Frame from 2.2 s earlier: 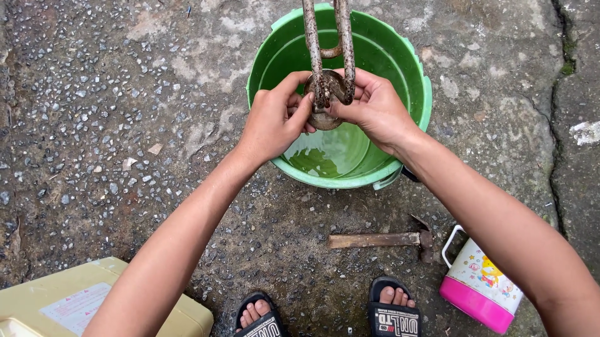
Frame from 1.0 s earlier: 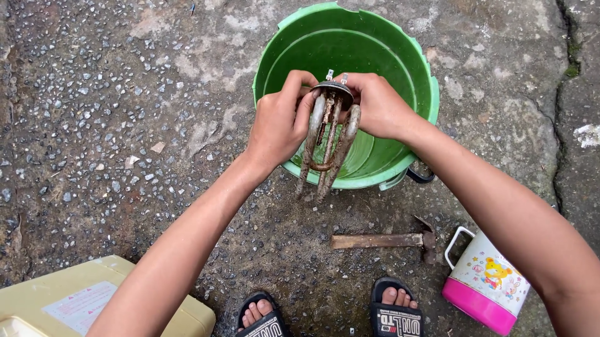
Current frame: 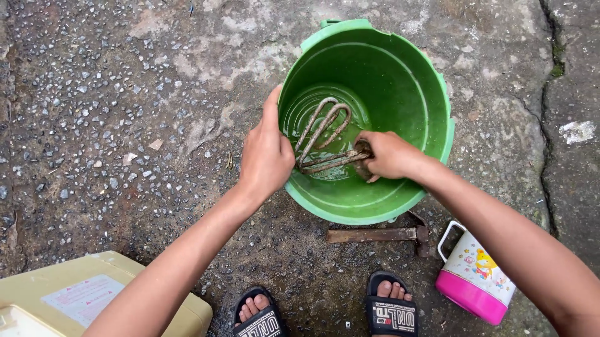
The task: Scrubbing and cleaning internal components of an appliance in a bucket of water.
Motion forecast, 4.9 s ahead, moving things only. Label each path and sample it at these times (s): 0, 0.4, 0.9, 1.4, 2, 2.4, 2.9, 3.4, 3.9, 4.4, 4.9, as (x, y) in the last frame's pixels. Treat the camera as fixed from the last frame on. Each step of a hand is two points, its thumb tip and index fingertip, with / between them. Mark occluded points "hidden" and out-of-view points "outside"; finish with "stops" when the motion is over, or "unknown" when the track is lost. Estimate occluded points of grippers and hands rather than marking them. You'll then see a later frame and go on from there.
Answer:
metal heating element: (328, 145) (335, 145) (324, 152) (345, 136) (330, 130) (343, 135) (344, 139) (332, 152) (348, 125) (347, 141) (342, 143)
green plastic bucket: (364, 124) (372, 131) (373, 129) (379, 134) (377, 132) (374, 125) (373, 121) (376, 120) (381, 124) stops
left hand: (277, 140)/(277, 85) (284, 146)/(293, 92) (285, 136)/(292, 85) (301, 140)/(308, 90) (291, 126)/(305, 81) (292, 118)/(305, 73) (294, 119)/(302, 69) (294, 121)/(295, 71) (301, 120)/(309, 68) (292, 119)/(301, 67) (300, 119)/(311, 67)
right hand: (367, 170)/(358, 151) (369, 118)/(371, 105) (352, 128)/(358, 118) (320, 154)/(327, 133) (330, 143)/(340, 119) (351, 108)/(356, 108) (368, 133)/(371, 130) (340, 146)/(353, 167) (373, 128)/(378, 134) (366, 152)/(373, 151) (329, 165)/(345, 172)

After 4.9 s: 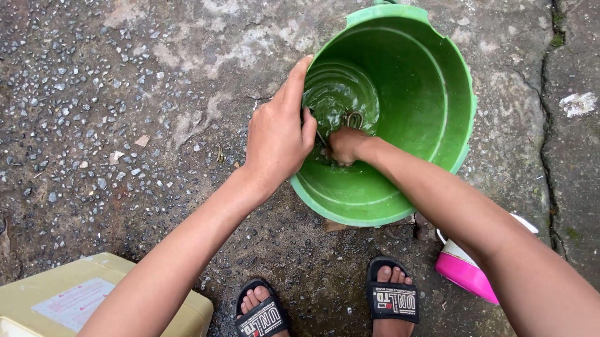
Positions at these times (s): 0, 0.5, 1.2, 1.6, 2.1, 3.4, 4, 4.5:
metal heating element: (339, 129) (344, 115) (347, 115) (322, 109) (338, 124) (339, 123) (347, 113) (363, 101)
left hand: (292, 112)/(301, 53) (293, 111)/(304, 51) (292, 101)/(303, 43) (293, 98)/(306, 43) (286, 97)/(300, 38) (292, 92)/(306, 33) (295, 87)/(313, 29) (296, 92)/(313, 32)
right hand: (327, 153)/(344, 160) (366, 116)/(371, 116) (369, 112)/(375, 116) (320, 136)/(329, 145) (347, 146)/(359, 148) (355, 138)/(359, 138) (356, 126)/(365, 126) (371, 123)/(376, 132)

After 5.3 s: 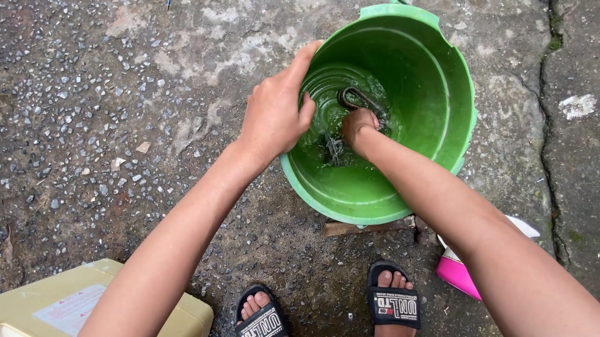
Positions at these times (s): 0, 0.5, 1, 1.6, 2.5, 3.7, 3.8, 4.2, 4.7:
metal heating element: (352, 112) (354, 113) (351, 110) (353, 114) (327, 133) (322, 129) (319, 116) (326, 131) (334, 128)
green plastic bucket: (380, 114) (381, 113) (373, 111) (369, 115) (367, 115) (371, 111) stops
left hand: (292, 93)/(312, 36) (291, 97)/(304, 37) (280, 99)/(290, 40) (277, 97)/(295, 46) (280, 94)/(298, 41) (280, 85)/(292, 39) (281, 84)/(290, 38) (283, 91)/(292, 40) (283, 90)/(292, 38)
right hand: (356, 135)/(363, 132) (362, 129)/(368, 130) (362, 132)/(366, 132) (366, 127)/(371, 129) (343, 149)/(339, 155) (343, 128)/(356, 126) (332, 132)/(345, 124) (333, 143)/(331, 127) (347, 108)/(353, 111)

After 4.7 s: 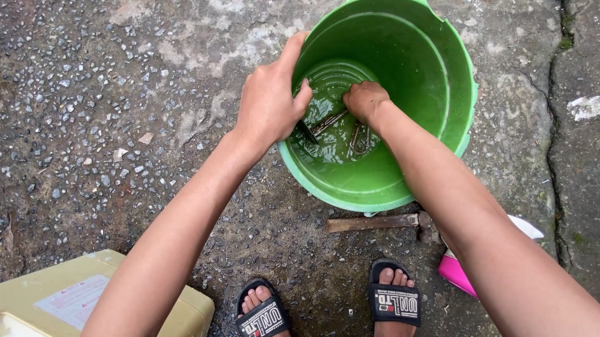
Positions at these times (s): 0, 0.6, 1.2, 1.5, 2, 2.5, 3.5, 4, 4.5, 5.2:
metal heating element: (337, 124) (341, 127) (337, 126) (339, 126) (338, 123) (353, 131) (365, 97) (394, 70) (425, 45) (318, 68)
green plastic bucket: (378, 104) (382, 110) (384, 109) (387, 110) (384, 107) (381, 107) (369, 98) (364, 90) (351, 79) (347, 77)
left hand: (289, 81)/(299, 28) (293, 82)/(309, 29) (296, 80)/(315, 28) (297, 80)/(317, 28) (294, 81)/(311, 28) (290, 82)/(303, 29) (283, 83)/(291, 29) (275, 72)/(282, 21) (263, 47)/(256, 14) (312, 26)/(304, 22)
right hand: (352, 103)/(357, 107) (366, 110)/(363, 107) (349, 94)/(354, 97) (368, 125)/(359, 104) (344, 95)/(347, 95) (329, 97)/(334, 85) (403, 112)/(397, 79) (424, 81)/(450, 74) (426, 67)/(445, 70) (483, 48)/(493, 40)

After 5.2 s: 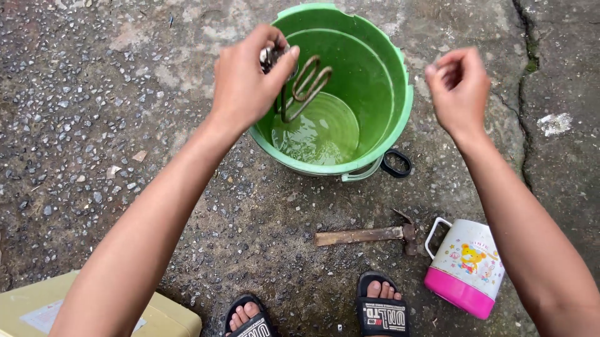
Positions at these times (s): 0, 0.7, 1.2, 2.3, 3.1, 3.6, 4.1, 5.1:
metal heating element: (295, 82) (318, 142) (316, 152) (294, 117) (302, 121) (305, 124) (307, 127) (306, 122)
green plastic bucket: (328, 92) (328, 92) (328, 92) (344, 121) (355, 124) (360, 129) (354, 121) (354, 120)
black oval rubber gasket: (396, 163) (389, 164) (441, 66) hidden (330, 165) (326, 165) (321, 165) (324, 154)
left hand: (289, 49)/(283, 46) (309, 104)/(298, 113) (303, 122)/(305, 119) (261, 113)/(274, 86) (277, 100)/(293, 79) (284, 99)/(299, 80) (279, 93)/(286, 78) (274, 91)/(282, 76)
right hand: (435, 71)/(441, 63) (387, 174)/(397, 156) (466, 63)/(424, 47) (323, 136)/(318, 111) (337, 178)/(338, 157) (329, 158)/(332, 165) (345, 176)/(342, 168) (349, 143)/(345, 141)

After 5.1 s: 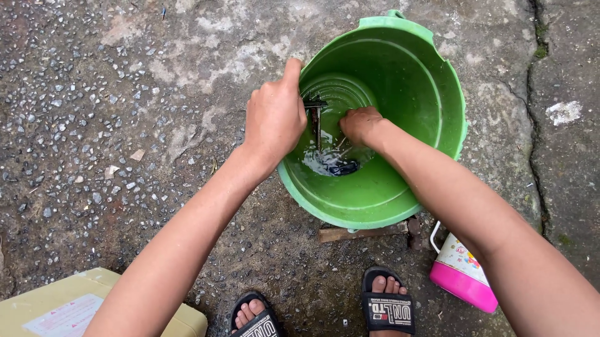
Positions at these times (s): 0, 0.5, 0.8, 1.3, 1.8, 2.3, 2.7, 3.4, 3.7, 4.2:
metal heating element: (321, 126) (325, 127) (324, 124) (324, 124) (325, 126) (335, 126) (328, 137) (324, 157) (325, 158) (328, 147)
left hand: (284, 91)/(292, 74) (288, 93)/(295, 77) (287, 92)/(295, 77) (292, 97)/(305, 74) (294, 97)/(306, 75) (289, 95)/(297, 77) (296, 94)/(299, 76) (291, 91)/(298, 76) (287, 91)/(293, 71) (292, 93)/(304, 72)
right hand: (361, 138)/(356, 135) (331, 117)/(332, 89) (329, 115)/(323, 92) (308, 112)/(311, 87) (317, 111)/(308, 96) (347, 132)/(333, 107) (333, 162)/(323, 120) (326, 178)/(319, 149) (323, 171)/(317, 151) (324, 148)/(322, 135)

